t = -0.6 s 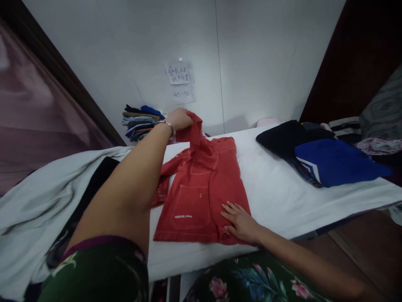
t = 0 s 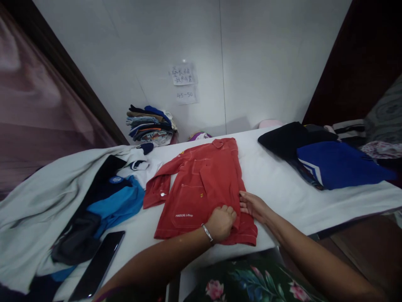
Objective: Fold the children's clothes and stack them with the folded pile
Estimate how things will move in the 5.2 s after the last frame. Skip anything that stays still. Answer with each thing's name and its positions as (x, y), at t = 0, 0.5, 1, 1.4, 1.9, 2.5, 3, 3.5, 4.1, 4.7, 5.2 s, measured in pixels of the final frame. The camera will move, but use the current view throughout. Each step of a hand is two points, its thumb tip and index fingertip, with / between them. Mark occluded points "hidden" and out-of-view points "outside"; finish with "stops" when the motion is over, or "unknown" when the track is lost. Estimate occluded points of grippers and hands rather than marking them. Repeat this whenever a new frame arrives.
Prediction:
red button-up jacket: (209, 185) (210, 184) (210, 184) (211, 184) (209, 183) (214, 182) (214, 184) (217, 183) (217, 180) (217, 182) (221, 181)
left hand: (232, 224)/(234, 219) (230, 225)/(235, 218) (240, 245)/(243, 228) (240, 249)/(241, 229) (244, 226)/(238, 207) (212, 178)/(213, 175) (209, 167)/(208, 169) (211, 171)/(208, 166) (221, 178)/(215, 170) stops
right hand: (240, 194)/(237, 193) (237, 195)/(237, 188) (239, 206)/(239, 188) (242, 204)/(236, 196) (219, 160)/(223, 150) (225, 167)/(231, 162) (225, 167)/(231, 162) (225, 167)/(231, 162) (220, 153)/(224, 145) (223, 161)/(228, 157) (229, 198)/(230, 185)

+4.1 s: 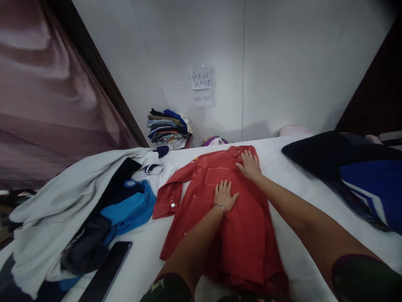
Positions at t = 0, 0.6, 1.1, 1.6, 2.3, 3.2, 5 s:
red button-up jacket: (232, 195) (232, 196) (237, 196) (231, 200) (231, 200) (229, 210) (243, 204)
left hand: (238, 194)/(231, 182) (239, 194)/(230, 183) (240, 194)/(232, 184) (184, 195)/(177, 192) (159, 196)/(156, 194) (244, 223)/(251, 211) (241, 236)/(240, 226)
right hand: (238, 164)/(243, 154) (241, 173)/(246, 168) (247, 219)/(248, 203) (247, 219)/(247, 203) (246, 219)/(246, 203) (249, 201)/(240, 201) unknown

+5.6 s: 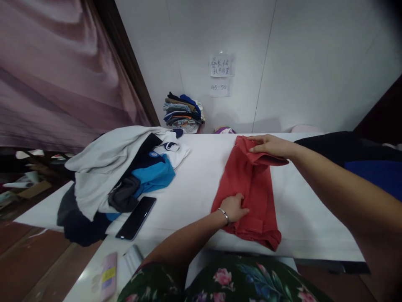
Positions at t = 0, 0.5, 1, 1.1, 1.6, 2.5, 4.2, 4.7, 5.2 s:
red button-up jacket: (247, 183) (244, 182) (235, 180) (233, 180) (234, 178) (237, 179) (243, 177) (249, 178) hidden
left hand: (247, 210)/(243, 200) (206, 178)/(206, 176) (190, 190)/(190, 190) (189, 191)/(188, 191) (229, 202)/(226, 199) (239, 208)/(236, 199) (248, 210)/(250, 205) (283, 223)/(280, 209) (237, 204)/(238, 196)
right hand: (251, 150)/(246, 140) (296, 120)/(289, 124) (205, 90)/(204, 99) (194, 107)/(194, 111) (266, 180)/(265, 175) (269, 202)/(266, 192) outside (315, 195)/(310, 189) unknown

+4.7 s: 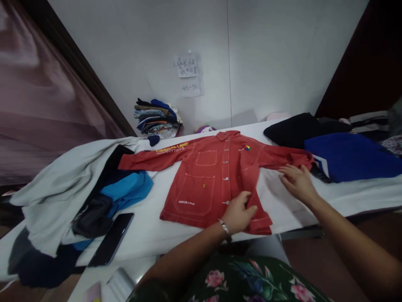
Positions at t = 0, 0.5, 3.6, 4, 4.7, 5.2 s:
left hand: (257, 208)/(255, 195) (217, 200)/(217, 192) (179, 171)/(177, 175) (173, 197)/(172, 198) (187, 192)/(183, 184) (186, 198)/(181, 188)

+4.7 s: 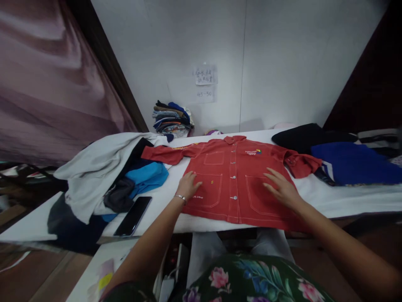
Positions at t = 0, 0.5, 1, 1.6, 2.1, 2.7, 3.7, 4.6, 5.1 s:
left hand: (200, 182)/(196, 175) (197, 188)/(192, 180) (207, 179)/(203, 175) (224, 168)/(219, 162) stops
right hand: (266, 184)/(263, 175) (278, 192)/(278, 183) (266, 183)/(265, 173) (248, 157)/(250, 154) (256, 143)/(258, 143) (239, 138)/(239, 134) (239, 139)/(241, 137) (236, 148)/(236, 144) (236, 151)/(235, 147)

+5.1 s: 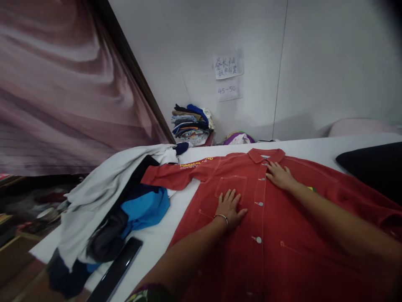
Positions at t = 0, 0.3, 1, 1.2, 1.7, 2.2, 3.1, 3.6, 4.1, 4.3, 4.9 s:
red button-up jacket: (259, 216) (261, 218) (259, 225) (259, 228) (259, 228) (258, 221) (258, 220) (260, 227) (260, 236) (259, 231) (258, 243)
left hand: (247, 210)/(240, 195) (248, 210)/(241, 195) (222, 222)/(217, 205) (194, 233)/(191, 217) (193, 244)/(190, 228) (203, 257)/(202, 235) (205, 256)/(203, 234) (208, 258)/(205, 236) (173, 245)/(174, 239) (171, 244)/(173, 245) (181, 242)/(181, 235)
right hand: (267, 175)/(266, 168) (271, 195)/(266, 184) outside/(314, 271) outside/(364, 301) (354, 241)/(340, 225) (329, 174)/(337, 170) (284, 197)/(286, 188) (358, 299)/(353, 268) outside unknown

